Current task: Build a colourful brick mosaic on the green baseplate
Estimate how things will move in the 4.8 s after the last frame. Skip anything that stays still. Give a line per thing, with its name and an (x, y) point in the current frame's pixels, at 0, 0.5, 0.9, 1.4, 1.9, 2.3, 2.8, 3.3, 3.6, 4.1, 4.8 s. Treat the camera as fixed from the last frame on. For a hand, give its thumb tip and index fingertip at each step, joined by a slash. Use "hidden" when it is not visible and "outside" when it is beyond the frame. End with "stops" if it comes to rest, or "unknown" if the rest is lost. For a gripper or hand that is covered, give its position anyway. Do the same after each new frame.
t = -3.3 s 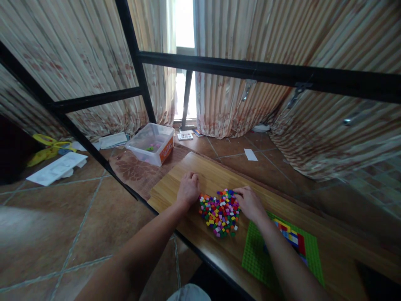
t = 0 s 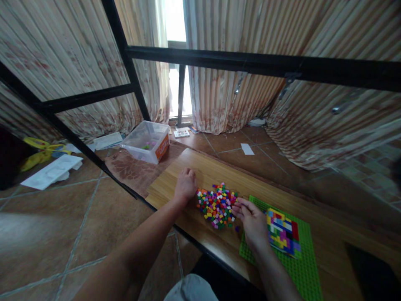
small purple brick: hidden hidden hidden hidden hidden (233, 208) (291, 233) (295, 228) (286, 220) (275, 216) hidden
right hand: (240, 203)/(238, 200) (240, 207)/(239, 205) (240, 206)/(236, 205) (230, 202)/(228, 203) (221, 200)/(223, 202) (234, 204)/(231, 206) (295, 238)/(288, 229) (299, 232)/(290, 224) (292, 223)/(281, 218) (279, 217)/(275, 214) (279, 216)/(277, 206)

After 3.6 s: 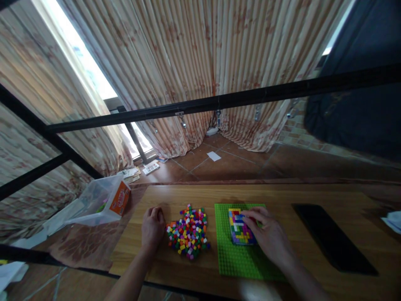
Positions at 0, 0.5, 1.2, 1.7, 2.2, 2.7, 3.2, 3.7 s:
small orange-red brick: hidden hidden hidden hidden (204, 232) (212, 231) (243, 217) (243, 218)
right hand: (246, 217)/(240, 216) (240, 216)/(237, 214) (238, 216)/(237, 205) (237, 218)/(239, 210) (206, 229)/(205, 229) (213, 233)/(210, 229) (243, 219)/(244, 218) (243, 218)/(243, 213)

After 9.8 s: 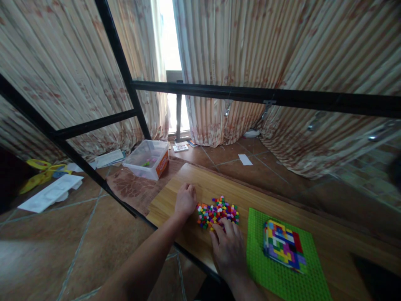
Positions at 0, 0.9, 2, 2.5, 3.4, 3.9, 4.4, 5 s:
small yellow brick: hidden hidden (312, 252) (312, 247) (287, 223) hidden hidden hidden
right hand: (214, 231)/(212, 226) (216, 226)/(211, 226) (313, 255)/(306, 248) (317, 249)/(309, 244) (290, 227)/(283, 220) (289, 226)/(285, 221) stops

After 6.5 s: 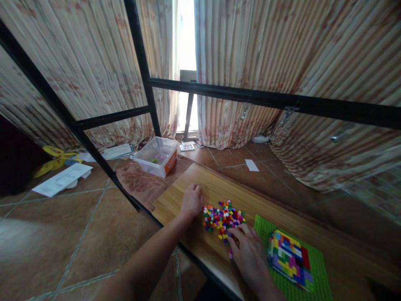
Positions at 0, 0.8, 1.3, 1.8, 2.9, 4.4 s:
small violet brick: hidden hidden hidden (315, 277) (296, 243) hidden

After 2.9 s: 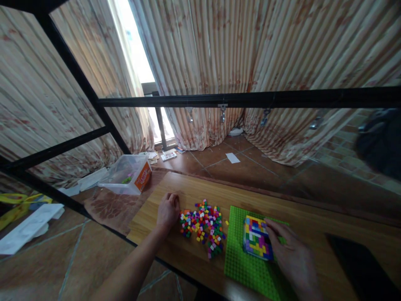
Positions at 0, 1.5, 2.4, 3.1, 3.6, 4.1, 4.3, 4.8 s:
right hand: (268, 229)/(265, 222) (262, 219)/(259, 221) (219, 240)/(217, 233) (201, 230)/(199, 229) (217, 230)/(214, 227) (218, 262)/(218, 259) (215, 265)/(218, 266) (209, 245)/(207, 241)

